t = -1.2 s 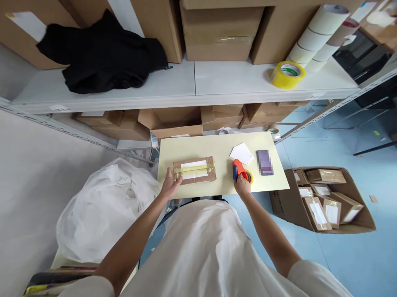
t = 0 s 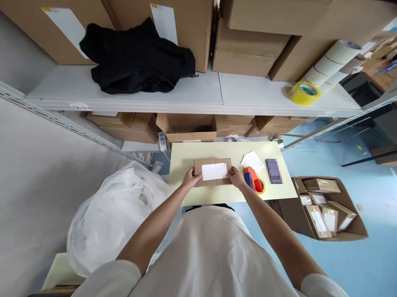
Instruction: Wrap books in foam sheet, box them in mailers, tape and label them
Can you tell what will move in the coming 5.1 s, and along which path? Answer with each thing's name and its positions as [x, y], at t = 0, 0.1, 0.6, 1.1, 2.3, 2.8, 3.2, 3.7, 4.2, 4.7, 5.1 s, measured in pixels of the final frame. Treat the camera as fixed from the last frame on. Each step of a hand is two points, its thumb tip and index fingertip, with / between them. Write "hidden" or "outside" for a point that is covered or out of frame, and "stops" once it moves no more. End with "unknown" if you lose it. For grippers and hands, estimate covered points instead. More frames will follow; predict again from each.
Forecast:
small cardboard mailer box: [213, 172] [212, 171] [214, 170] [218, 166] [218, 169] [218, 169] [218, 169] [214, 172] [209, 174] [209, 174] [201, 174]
orange and blue tape dispenser: [253, 180] [253, 180] [251, 179] [250, 176] [251, 173] [252, 173] [252, 170] [247, 187] [242, 188] [237, 187] [235, 189]
left hand: [202, 175]/[198, 168] [202, 175]/[195, 166] [217, 180]/[217, 162] [225, 181]/[226, 159] [250, 162]/[246, 165] [248, 161]/[242, 164] [240, 164]/[236, 164] [226, 166]/[224, 164] [221, 169]/[221, 164] [222, 171]/[224, 164] [212, 179]/[215, 177]
right hand: [227, 174]/[228, 167] [227, 174]/[230, 167] [246, 188]/[253, 183] [246, 182]/[247, 180] [257, 175]/[255, 184] [257, 175]/[254, 183] [254, 172]/[253, 181] [245, 187]/[242, 194] [239, 187]/[236, 194] [235, 185]/[230, 192] [235, 189]/[230, 194]

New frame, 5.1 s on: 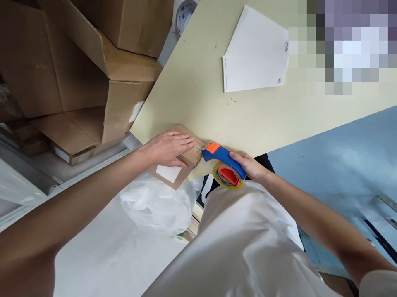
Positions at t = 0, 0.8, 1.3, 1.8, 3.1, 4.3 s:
small cardboard mailer box: [176, 157] [175, 159] [172, 166] [174, 166] [168, 160] [172, 157]
orange and blue tape dispenser: [225, 163] [205, 128] [207, 134] [244, 180] [227, 169] [240, 176]
left hand: [185, 166]/[196, 147] [176, 131]/[168, 108] [180, 137]/[171, 114] [177, 134]/[159, 112] [175, 145]/[153, 128] [180, 144]/[149, 125]
right hand: [231, 153]/[226, 164] [200, 104]/[204, 112] [222, 145]/[210, 112] [257, 190]/[247, 160] [237, 178]/[230, 150] [251, 185]/[241, 155]

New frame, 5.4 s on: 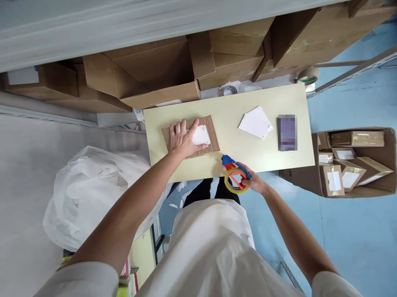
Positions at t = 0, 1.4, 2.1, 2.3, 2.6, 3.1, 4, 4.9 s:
small cardboard mailer box: [192, 139] [196, 156] [196, 151] [197, 149] [196, 147] [196, 148] [203, 148] [203, 144]
orange and blue tape dispenser: [235, 175] [300, 100] outside outside outside stops
left hand: [206, 147]/[196, 121] [195, 162]/[179, 144] [186, 160]/[168, 142] [186, 160]/[169, 142] [185, 163]/[167, 147] [185, 172]/[180, 158] [182, 149]/[185, 150] [219, 152]/[209, 135]
right hand: [241, 180]/[235, 161] [314, 148]/[341, 89] outside outside [262, 81]/[283, 17] [220, 166]/[215, 151] [226, 146]/[224, 146] [251, 134]/[249, 123]

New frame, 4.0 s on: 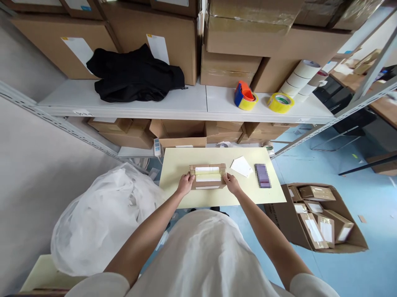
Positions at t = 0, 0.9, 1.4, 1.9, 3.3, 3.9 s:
white adhesive label: [241, 167] [240, 165] [239, 169] [246, 159] [236, 157] [236, 160]
left hand: [193, 175]/[194, 177] [219, 179]/[212, 168] [220, 176]/[214, 167] [243, 159]/[239, 158] [244, 161]/[242, 164] [239, 160]/[237, 164]
right hand: [224, 175]/[222, 177] [239, 174]/[238, 167] [242, 176]/[239, 177] [245, 167]/[241, 167] [246, 162]/[243, 164] [246, 162]/[244, 165]

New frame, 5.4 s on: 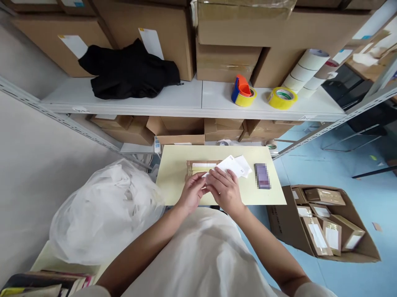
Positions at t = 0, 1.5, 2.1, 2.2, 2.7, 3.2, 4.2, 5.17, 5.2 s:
white adhesive label: [226, 167] [219, 169] [206, 174] [205, 175] [210, 181] [219, 164] [211, 171] [206, 176] [207, 175]
left hand: [207, 178]/[207, 175] [207, 182]/[209, 185] [211, 185]/[212, 190] [210, 186]/[212, 190] [205, 182]/[201, 187] [183, 150]/[182, 153] [216, 185]/[212, 179] [194, 176]/[194, 180] [194, 174]/[194, 178]
right hand: [209, 185]/[206, 178] [214, 190]/[205, 184] [211, 190]/[208, 185] [210, 190]/[207, 186] [215, 181]/[214, 185] [233, 167]/[233, 171] [218, 169]/[217, 174] stops

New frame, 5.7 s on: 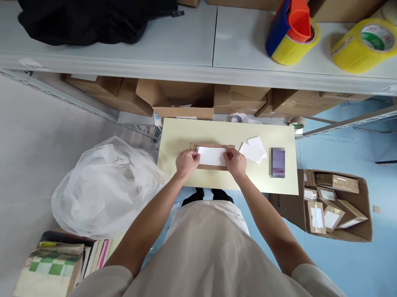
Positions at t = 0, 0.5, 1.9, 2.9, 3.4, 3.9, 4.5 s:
small cardboard mailer box: [212, 157] [211, 157] [214, 159] outside hidden hidden hidden
white adhesive label: [212, 156] [211, 157] [214, 158] outside hidden hidden hidden
left hand: [199, 155]/[199, 159] [197, 156]/[193, 159] [199, 162]/[195, 149] outside [276, 180]/[276, 170] [170, 201]/[172, 189] [121, 279]/[119, 268]
right hand: [226, 154]/[225, 154] [226, 156]/[230, 150] [233, 163]/[232, 159] outside [296, 207]/[293, 195] [197, 188]/[192, 179] [127, 247]/[121, 248]

